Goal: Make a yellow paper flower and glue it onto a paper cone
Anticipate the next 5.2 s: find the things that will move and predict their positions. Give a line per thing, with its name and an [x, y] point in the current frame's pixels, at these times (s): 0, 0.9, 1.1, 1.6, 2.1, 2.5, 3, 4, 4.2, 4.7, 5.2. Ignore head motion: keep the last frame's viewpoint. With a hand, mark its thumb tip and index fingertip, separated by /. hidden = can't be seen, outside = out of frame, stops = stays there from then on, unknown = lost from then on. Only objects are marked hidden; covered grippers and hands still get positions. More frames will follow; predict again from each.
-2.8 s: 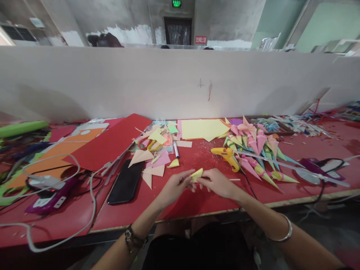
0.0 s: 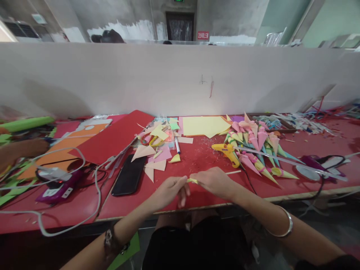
curled yellow paper petals: [192, 181] [187, 185] [185, 187] [187, 180] [168, 176] [176, 173] [180, 176] [187, 177] stops
thin wooden stick: [217, 175] [215, 177] [215, 177] [208, 178] [188, 162] [186, 145] [191, 145] stops
left hand: [189, 177]/[185, 197] [188, 185]/[180, 196] [187, 187]/[176, 200] [182, 182]/[176, 195] [166, 179]/[164, 189] [172, 181]/[174, 185] [170, 179]/[175, 168] [142, 166]/[127, 156] [161, 169]/[153, 158] [188, 179]/[187, 167] [188, 182]/[187, 170]
right hand: [194, 182]/[192, 181] [191, 186]/[191, 184] [192, 186]/[190, 183] [192, 183]/[191, 180] [195, 167]/[188, 165] [176, 153]/[174, 148] [183, 175]/[182, 172] [190, 176]/[189, 174] [189, 176]/[189, 175] [191, 175]/[190, 174] [192, 175]/[189, 174]

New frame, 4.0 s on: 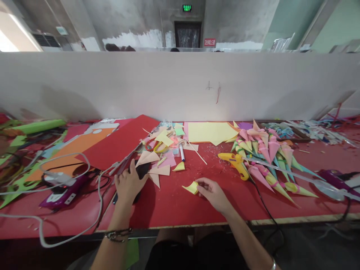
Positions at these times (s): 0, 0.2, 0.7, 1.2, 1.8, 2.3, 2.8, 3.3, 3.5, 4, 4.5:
curled yellow paper petals: [192, 188] [191, 188] [192, 186] [191, 188] [189, 182] [190, 186] [190, 185] [191, 185] [191, 185] [191, 183] [200, 180]
left hand: [146, 173]/[132, 161] [165, 177]/[158, 165] [193, 190]/[192, 177] [193, 193]/[193, 180] [184, 188]/[186, 181] [187, 188]/[186, 188] [185, 187]/[186, 186] [186, 188]/[186, 189] [187, 188]/[186, 189] [185, 187]/[185, 186] [177, 180]/[178, 178]
right hand: [196, 187]/[194, 184] [195, 188]/[194, 185] [197, 187]/[195, 185] [198, 187]/[195, 185] [199, 188]/[197, 182] [200, 184]/[198, 181] [196, 190]/[194, 184] [197, 189]/[194, 184] [198, 189]/[193, 184] [199, 187]/[205, 199] [208, 183]/[209, 191]

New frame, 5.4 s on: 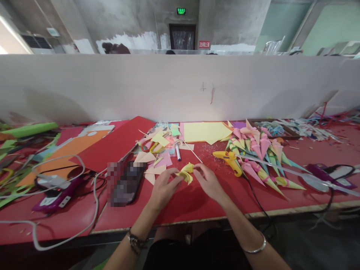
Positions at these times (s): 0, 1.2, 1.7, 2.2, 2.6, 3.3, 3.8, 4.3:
curled yellow paper petals: [185, 177] [186, 183] [186, 188] [187, 180] [186, 182] [184, 183] [183, 184] [181, 185]
left hand: [179, 179]/[182, 179] [186, 190]/[188, 186] [188, 192]/[188, 187] [187, 186]/[189, 188] [182, 190]/[186, 191] [182, 190]/[185, 191] [179, 192]/[183, 192] [177, 193]/[181, 194]
right hand: [195, 170]/[192, 170] [192, 188]/[189, 182] [191, 188]/[189, 183] [194, 184]/[190, 183] [193, 191]/[191, 182] [191, 190]/[188, 184] [188, 190]/[185, 184] [185, 192]/[182, 184]

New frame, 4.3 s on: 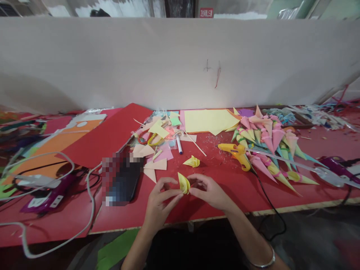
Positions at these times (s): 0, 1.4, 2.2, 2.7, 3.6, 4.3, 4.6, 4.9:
curled yellow paper petals: [184, 184] [187, 187] [192, 192] [199, 180] [197, 179] [191, 177] stops
yellow hot glue gun: [237, 152] [237, 152] [237, 152] [237, 152] [237, 152] [237, 152] [235, 149] [242, 143]
left hand: [180, 193]/[184, 193] [184, 196]/[189, 197] [188, 200]/[189, 202] [175, 185]/[176, 183] [190, 186]/[194, 185] [184, 178]/[188, 179] stops
right hand: [189, 192]/[185, 181] [193, 195]/[188, 183] [197, 188]/[195, 192] [208, 178]/[207, 183] [202, 183]/[204, 193] [238, 167]/[243, 160] [238, 158]/[237, 155] [246, 155]/[243, 151]

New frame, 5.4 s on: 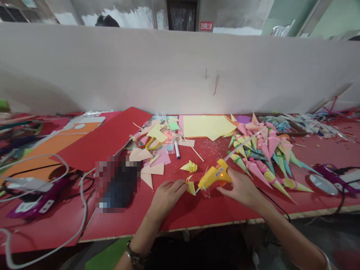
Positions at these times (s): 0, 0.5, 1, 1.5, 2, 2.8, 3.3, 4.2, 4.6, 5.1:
curled yellow paper petals: [190, 167] [190, 167] [190, 167] [190, 167] [190, 167] [190, 167] [190, 167] [190, 167] [186, 168] [199, 172]
curled yellow paper petals: [191, 186] [190, 187] [191, 187] [191, 188] [191, 189] [190, 189] [187, 185] [177, 176] [170, 179] [183, 190]
yellow hot glue gun: [215, 175] [215, 176] [214, 176] [214, 175] [213, 173] [212, 170] [228, 152] [221, 149] stops
left hand: [180, 187]/[186, 186] [181, 187]/[186, 187] [181, 188]/[187, 186] [183, 188]/[186, 187] [183, 189]/[187, 188] [181, 188]/[186, 187] [179, 184]/[183, 184] [169, 180]/[173, 181] [163, 182]/[166, 183] [178, 189]/[179, 192]
right hand: [219, 185]/[222, 174] [223, 183]/[220, 174] [222, 184]/[220, 176] [223, 183]/[221, 176] [223, 181]/[222, 176] [222, 178]/[221, 174] [229, 162]/[231, 158] [211, 172]/[207, 169] [189, 164]/[190, 163] [208, 168]/[202, 159]

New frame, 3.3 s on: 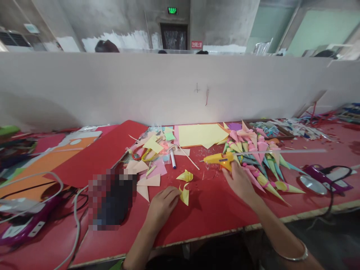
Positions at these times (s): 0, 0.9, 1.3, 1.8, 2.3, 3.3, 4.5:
curled yellow paper petals: [186, 176] [186, 176] [183, 178] [195, 181] [203, 193] [204, 191] [202, 202]
curled yellow paper petals: [184, 195] [174, 187] [168, 191] [180, 201] [187, 204] [188, 202] [194, 205]
yellow hot glue gun: [222, 160] [215, 157] stops
left hand: [176, 195]/[181, 195] [166, 191]/[170, 192] [161, 194]/[164, 194] [175, 200]/[176, 203] [182, 203]/[185, 205] [182, 204]/[185, 206] [186, 206]/[191, 206]
right hand: [224, 169]/[226, 165] [207, 180]/[203, 177] [185, 173]/[187, 172] [204, 176]/[198, 168] [209, 188]/[206, 182] [210, 191]/[208, 189] [204, 200]/[201, 199]

